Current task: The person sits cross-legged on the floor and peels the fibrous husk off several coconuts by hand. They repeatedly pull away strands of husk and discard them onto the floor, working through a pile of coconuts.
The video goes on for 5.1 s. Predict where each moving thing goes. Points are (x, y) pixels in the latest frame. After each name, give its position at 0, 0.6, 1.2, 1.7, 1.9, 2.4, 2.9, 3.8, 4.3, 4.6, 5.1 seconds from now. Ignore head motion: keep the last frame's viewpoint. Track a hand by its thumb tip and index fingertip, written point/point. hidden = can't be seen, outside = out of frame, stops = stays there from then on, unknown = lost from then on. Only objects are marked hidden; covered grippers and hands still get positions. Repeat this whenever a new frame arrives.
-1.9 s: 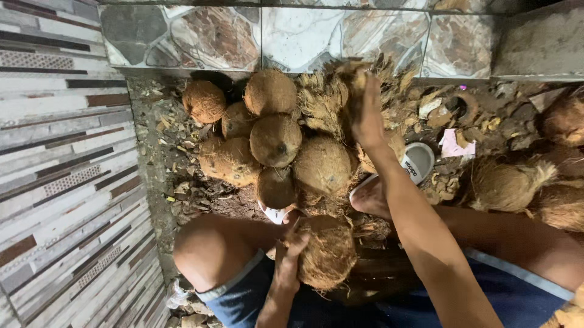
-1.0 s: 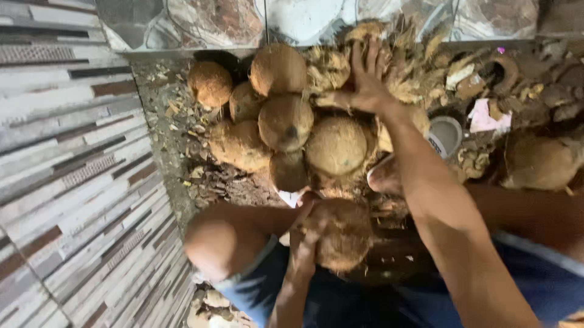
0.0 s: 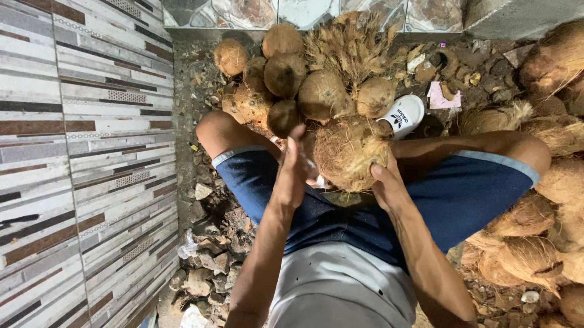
brown coconut with pale eye patch: (350, 152) (335, 166) (343, 154) (332, 181) (333, 180) (337, 182) (334, 175) (319, 150) (325, 154) (330, 166) (322, 167)
small tuft of husk fibers: hidden hidden hidden hidden hidden (366, 168) (354, 154) (361, 113) (339, 19) hidden hidden
left hand: (293, 140)/(304, 129) (305, 147)/(319, 143) (304, 167)/(312, 139) (318, 156)/(323, 155) (318, 160)/(324, 157) (332, 162)/(328, 155) (320, 157)/(324, 153) (292, 165)/(306, 128) (315, 121)/(326, 126) (316, 129)/(314, 138) (310, 137)/(305, 140)
right hand: (370, 162)/(379, 139) (380, 184)/(377, 141) (339, 175)/(368, 136) (335, 191)/(335, 166) (366, 173)/(359, 188) (418, 147)/(412, 182) (376, 162)/(373, 176) (358, 113)/(363, 105) (334, 29)/(350, 12) (299, 54)/(318, 21) (301, 36)/(323, 6)

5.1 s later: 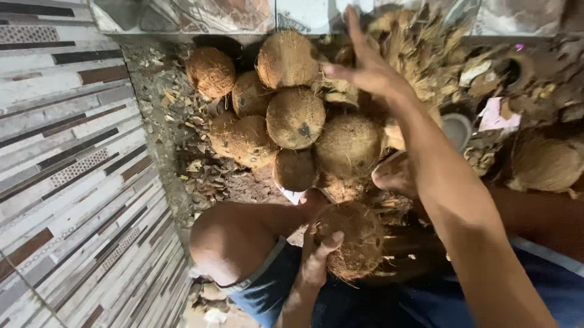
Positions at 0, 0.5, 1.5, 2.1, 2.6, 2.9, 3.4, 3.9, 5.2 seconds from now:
brown coconut with pale eye patch: (348, 241) (355, 234) (403, 117) (397, 104) (399, 110) stops
left hand: (340, 237)/(326, 208) (364, 248)/(328, 211) (418, 167)/(390, 154) (411, 155)/(386, 148) (394, 176)/(377, 157) (382, 199)/(381, 176) (450, 190)/(443, 172) outside/(578, 107) outside
right hand: (321, 75)/(354, 11) (365, 298)/(378, 207) (398, 144)/(432, 108) (372, 122)/(407, 94) (388, 142)/(413, 104) (397, 193)/(428, 134) outside outside outside

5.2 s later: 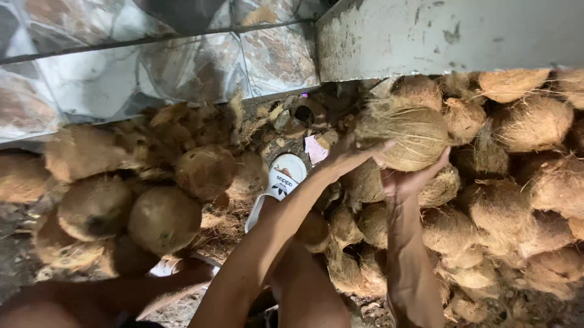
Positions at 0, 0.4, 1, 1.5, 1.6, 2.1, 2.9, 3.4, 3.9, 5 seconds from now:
large fibrous tan coconut: (408, 138) (392, 169) outside outside outside outside outside outside outside outside
left hand: (388, 147)/(366, 131) (386, 234)/(373, 172) outside outside outside outside outside outside outside outside
right hand: (457, 147)/(436, 124) (466, 204)/(397, 145) outside/(232, 314) outside outside outside outside outside outside outside

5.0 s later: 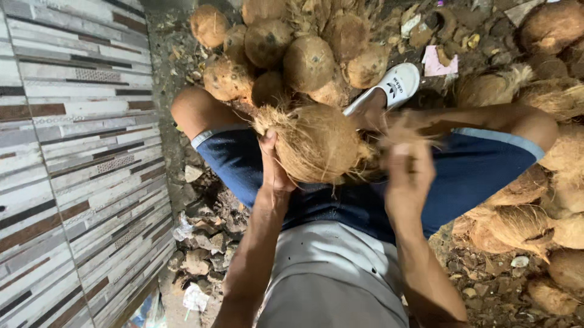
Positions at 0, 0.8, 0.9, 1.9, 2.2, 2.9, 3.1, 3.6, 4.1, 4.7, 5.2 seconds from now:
large fibrous tan coconut: (315, 143) (307, 145) (309, 143) (306, 145) (312, 159) (313, 138) (321, 131) (360, 154) (346, 165) (333, 164) (334, 165)
bunch of stringy husk fibers: (403, 137) (393, 148) (397, 146) (378, 36) (332, 7) hidden hidden hidden hidden hidden hidden
left hand: (269, 126)/(284, 118) (251, 125)/(291, 119) (251, 129)/(287, 118) (271, 143)/(286, 132) (287, 162)/(290, 163) (292, 127)/(292, 117) (312, 126)/(300, 109) (297, 122)/(344, 127) (309, 136)/(339, 147) (307, 150)/(320, 142) (315, 153)/(323, 145)
right hand: (397, 143)/(390, 150) (381, 158)/(378, 165) (389, 159)/(391, 172) (362, 55)/(380, 42) (336, 27)/outside (337, 53)/(351, 31) (361, 125)/(341, 99) (394, 172)/(380, 112) (378, 192)/(366, 124) (353, 170)/(346, 151) (368, 145)/(360, 148)

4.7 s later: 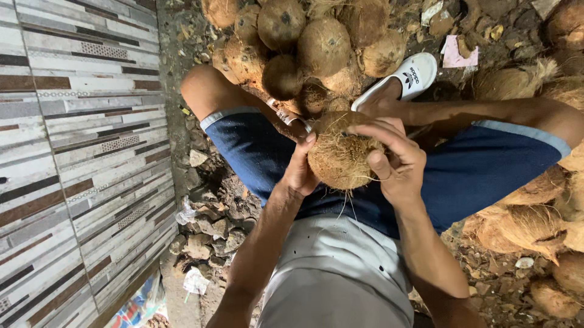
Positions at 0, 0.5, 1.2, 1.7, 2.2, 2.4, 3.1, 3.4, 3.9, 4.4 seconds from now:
large fibrous tan coconut: (344, 150) (345, 152) (342, 148) (338, 146) (334, 145) (335, 145) (335, 145) (346, 148) (308, 134) (284, 112)
wad of golden husk fibers: hidden hidden hidden (393, 140) (384, 139) (413, 117) (440, 124) (455, 178) (385, 136) (385, 142)
left hand: (319, 133)/(331, 127) (327, 138)/(333, 131) (319, 134)/(329, 128) (306, 129)/(329, 125) (304, 128)/(327, 124) (300, 130)/(327, 127) (299, 130)/(323, 126) (309, 132)/(336, 127) (266, 123)/(299, 121) (245, 126)/(293, 112)
right hand: (371, 154)/(363, 134) (387, 129)/(377, 133) (395, 130)/(383, 140) (419, 131)/(423, 128) (362, 147)/(352, 134) (380, 137)/(381, 141) (458, 121)/(407, 121) (474, 167)/(438, 156) (362, 140)/(364, 123) (368, 144)/(380, 163)

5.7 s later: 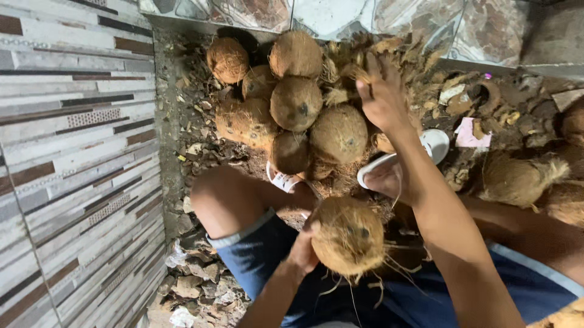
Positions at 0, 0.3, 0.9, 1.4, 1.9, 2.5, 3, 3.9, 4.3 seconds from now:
large fibrous tan coconut: (347, 235) (347, 231) (340, 222) (348, 244) (372, 291) (355, 257) (353, 257) (358, 258) (350, 248)
left hand: (318, 229)/(339, 204) (320, 227)/(333, 202) (314, 220)/(330, 203) (308, 235)/(329, 205) (350, 278)/(354, 234) (337, 252)/(342, 222) (338, 250)/(341, 223) (341, 248)/(346, 225) (330, 237)/(337, 216)
right hand: (357, 83)/(369, 58) (320, 83)/(344, 48) (375, 113)/(391, 68) (339, 325)/(388, 230) outside/(409, 265) outside (393, 322)/(385, 317) (423, 321)/(409, 326) outside/(403, 302)

